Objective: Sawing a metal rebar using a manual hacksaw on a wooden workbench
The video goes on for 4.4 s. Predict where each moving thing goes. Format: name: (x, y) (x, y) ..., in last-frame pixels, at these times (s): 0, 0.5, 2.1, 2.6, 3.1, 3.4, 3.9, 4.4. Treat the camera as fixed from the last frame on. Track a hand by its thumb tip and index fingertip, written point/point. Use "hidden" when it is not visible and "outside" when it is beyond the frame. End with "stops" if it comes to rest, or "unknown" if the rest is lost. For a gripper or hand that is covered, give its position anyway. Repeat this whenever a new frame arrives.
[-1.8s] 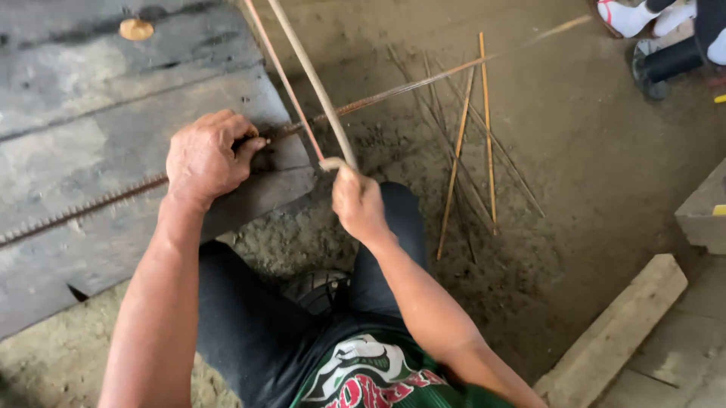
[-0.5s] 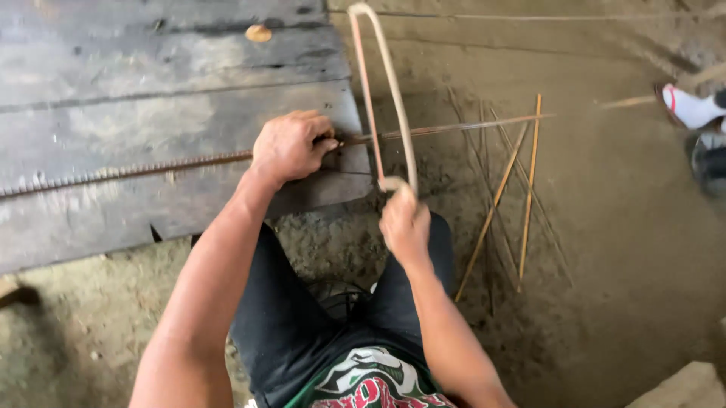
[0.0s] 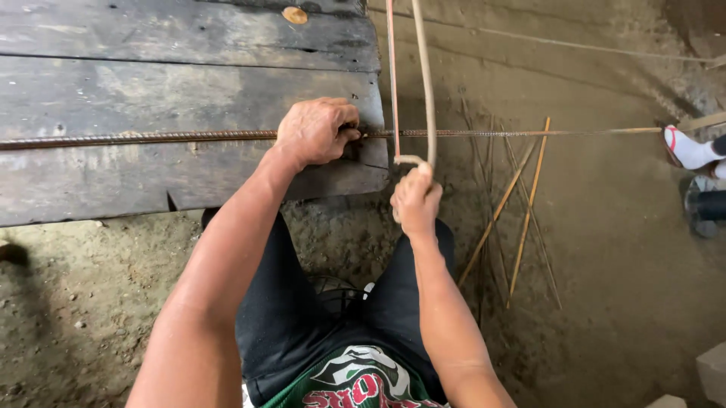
hacksaw with bent metal frame: (413, 79) (422, 155) (420, 172) (412, 83) (411, 109) (414, 200) (412, 154) (417, 76)
right hand: (426, 186)/(416, 198) (446, 249)/(432, 259) (450, 265)/(436, 280) (411, 174)/(397, 202) (418, 205)/(392, 204) (434, 287)/(419, 307) (422, 241)/(404, 258) (419, 165)/(395, 191)

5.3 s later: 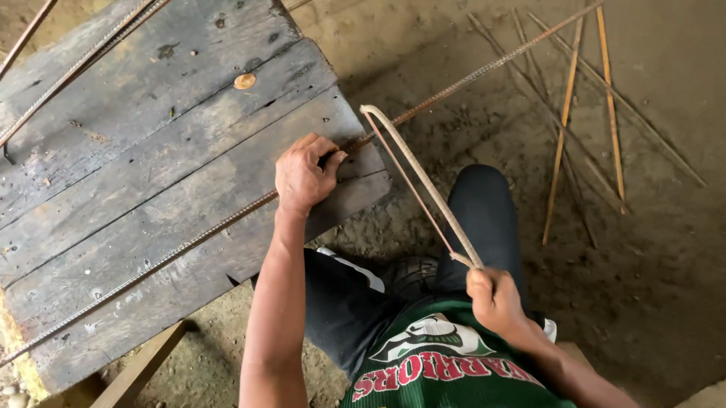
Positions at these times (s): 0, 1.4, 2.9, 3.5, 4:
hacksaw with bent metal frame: (422, 187) (398, 130) (388, 127) (384, 126) (354, 80)
right hand: (466, 265)/(471, 296) (458, 210)/(459, 226) (445, 205)/(444, 234) (444, 204)/(446, 233) (417, 154)/(425, 194)

